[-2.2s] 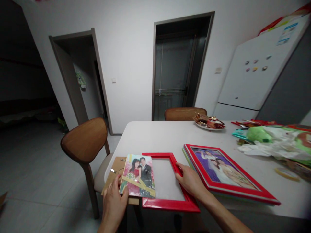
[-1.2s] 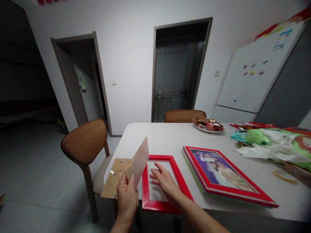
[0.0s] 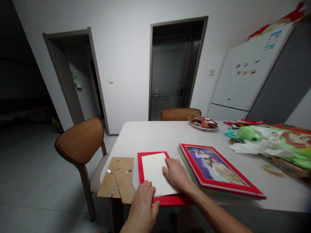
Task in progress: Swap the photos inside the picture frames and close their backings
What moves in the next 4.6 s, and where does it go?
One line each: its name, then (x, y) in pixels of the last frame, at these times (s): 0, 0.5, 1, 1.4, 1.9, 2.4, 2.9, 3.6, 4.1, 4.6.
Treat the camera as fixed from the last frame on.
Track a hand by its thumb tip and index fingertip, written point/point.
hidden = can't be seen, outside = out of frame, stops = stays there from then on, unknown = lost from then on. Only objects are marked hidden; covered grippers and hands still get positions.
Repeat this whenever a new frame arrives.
brown backing board with clips: (118, 179) (120, 179) (130, 173) (156, 175) (155, 171) (155, 173) (155, 174) (156, 175) (152, 173) (153, 174)
left hand: (155, 202)/(157, 189) (114, 201)/(115, 182) (123, 191)/(123, 179) (153, 196)/(154, 185) (150, 190)/(154, 185) (155, 203)/(153, 187) (154, 202)/(153, 187) (153, 203)/(153, 185) (151, 204)/(150, 182) (150, 203)/(149, 182)
right hand: (165, 167)/(164, 161) (143, 182)/(140, 174) (145, 192)/(138, 176) (177, 192)/(168, 180) (171, 187)/(163, 177) (167, 171)/(161, 166) (166, 175)/(163, 168) (168, 169)/(166, 170) (161, 191)/(155, 191) (162, 207)/(153, 195)

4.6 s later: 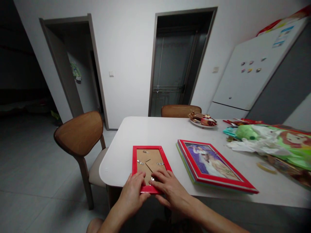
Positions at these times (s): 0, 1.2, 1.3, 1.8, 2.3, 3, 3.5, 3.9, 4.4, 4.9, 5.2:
red picture frame: (153, 168) (151, 170) (151, 170) (153, 169) (175, 149) (219, 160) (171, 144) (153, 135) stops
photo of couple in red dress and dark suit: hidden hidden hidden hidden hidden (219, 157) (172, 142) (153, 134) stops
brown backing board with clips: (152, 166) (150, 170) (150, 171) (152, 169) (168, 147) hidden hidden hidden hidden hidden hidden
red frame with purple wedding photo: (212, 162) (212, 162) (212, 162) (212, 162) (212, 162) (212, 162) (169, 158) (153, 147) (152, 134) stops
green picture frame: (186, 164) (186, 164) (186, 164) (186, 164) (186, 164) (186, 164) (170, 163) (154, 152) (157, 153) stops
left hand: (146, 194)/(147, 174) (146, 197)/(147, 176) (146, 198)/(147, 177) (147, 197)/(151, 181) (175, 174)/(163, 156) (201, 179)/(197, 163) (153, 162)/(155, 149) (138, 154)/(140, 143) (141, 139)/(134, 130) (160, 132)/(143, 113) (159, 132)/(146, 117)
right hand: (158, 198)/(150, 186) (145, 151)/(145, 153) (145, 150)/(146, 150) (158, 149)/(156, 149) (163, 159)/(158, 155) (229, 159)/(224, 152) (179, 147)/(174, 144) (159, 135)/(158, 136) (158, 131)/(163, 116) (156, 136)/(164, 113) (157, 134)/(157, 121)

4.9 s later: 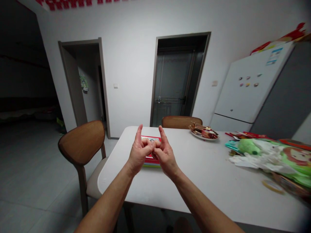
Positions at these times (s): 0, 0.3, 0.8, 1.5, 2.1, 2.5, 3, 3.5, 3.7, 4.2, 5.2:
red picture frame: (152, 148) (152, 148) (152, 148) (151, 157) (166, 189) (155, 200) (153, 183) stops
photo of couple in red dress and dark suit: (152, 145) (152, 145) (152, 145) (152, 155) hidden hidden hidden hidden hidden hidden hidden
brown backing board with clips: hidden hidden hidden hidden (159, 184) (153, 196) (151, 179) stops
left hand: (155, 145)/(141, 125) (155, 144)/(144, 129) (136, 136)/(146, 153) (145, 160)/(145, 158) (170, 222)/(174, 196) (176, 231)/(178, 224) (168, 215)/(172, 202) (148, 216)/(146, 195) (149, 217)/(147, 195) (148, 214)/(147, 191) (147, 213)/(146, 195)
right hand: (153, 148)/(160, 127) (153, 146)/(155, 133) (159, 137)/(159, 154) (150, 173)/(147, 165) (182, 168)/(178, 159) (170, 186)/(165, 177) (166, 175)/(164, 169) (164, 175)/(160, 173) (155, 174)/(152, 172) (142, 169)/(143, 168) (154, 197)/(150, 197)

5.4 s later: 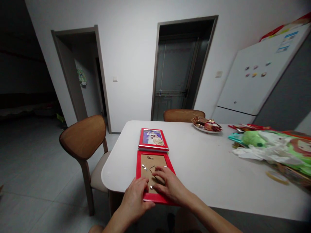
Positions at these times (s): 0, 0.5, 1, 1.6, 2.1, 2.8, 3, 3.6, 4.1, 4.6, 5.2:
red picture frame: (157, 175) (162, 181) (160, 176) (165, 177) stops
photo of couple in red dress and dark suit: hidden hidden (159, 174) (164, 174) (143, 163) (143, 174) (142, 175) (140, 157) (162, 171) (166, 173) (163, 175)
brown backing board with clips: (155, 173) (156, 168) (124, 174) (121, 173) stops
left hand: (152, 205)/(151, 185) (149, 183)/(145, 167) (116, 172)/(115, 164) (159, 192)/(156, 173) (143, 174)/(141, 160) (125, 186)/(127, 178) (127, 186)/(129, 178) (133, 176)/(138, 163) (147, 172)/(140, 162) (159, 204)/(162, 188) (160, 205)/(163, 191)
right hand: (156, 185)/(152, 176) (161, 175)/(156, 165) (173, 171)/(172, 161) (178, 170)/(175, 158) (175, 169)/(176, 156) (180, 173)/(179, 166) (180, 173)/(179, 167) (148, 157)/(150, 148) (170, 164)/(167, 160) (173, 164)/(167, 159) (170, 167)/(173, 166)

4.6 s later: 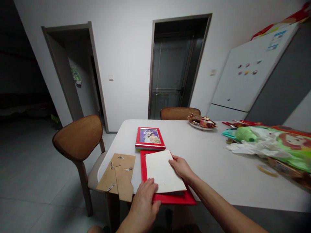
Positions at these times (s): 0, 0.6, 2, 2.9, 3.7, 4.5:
red picture frame: (164, 176) (164, 176) (164, 176) (158, 175) stops
brown backing board with clips: (118, 175) (118, 175) (159, 174) (157, 174) stops
left hand: (156, 203)/(159, 187) (157, 204)/(160, 190) (160, 194)/(160, 183) (156, 206)/(153, 185) (155, 203)/(153, 184) (153, 202)/(151, 183)
right hand: (169, 162)/(164, 157) (167, 165)/(169, 164) (180, 191)/(169, 177) (166, 170)/(167, 173) (163, 203)/(156, 190) (161, 205)/(154, 193)

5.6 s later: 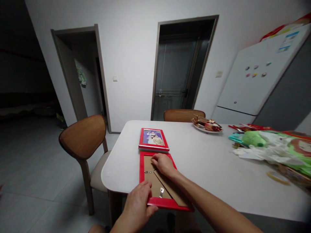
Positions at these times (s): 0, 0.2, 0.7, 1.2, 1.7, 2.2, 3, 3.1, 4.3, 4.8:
red picture frame: (161, 179) (162, 180) (161, 182) (170, 161) (211, 173) (210, 169) stops
red frame with purple wedding photo: (154, 138) (154, 138) (154, 138) (154, 138) (154, 138) (154, 138) (153, 142) (154, 149) (158, 182) (159, 182)
left hand: (155, 209)/(154, 187) (155, 212)/(153, 187) (169, 218)/(171, 198) (176, 187)/(170, 176) (202, 194)/(194, 172) (197, 187)/(194, 176) (148, 153)/(148, 153) (147, 153)/(148, 153) (172, 211)/(179, 203) (155, 214)/(151, 195)
right hand: (152, 160)/(153, 163) (153, 156)/(155, 159) (172, 160)/(169, 161) (172, 175)/(166, 168) (223, 172)/(220, 164) (221, 165)/(218, 161) (157, 157)/(155, 154) (155, 165)/(152, 161) (174, 180)/(169, 170) (169, 174)/(165, 173)

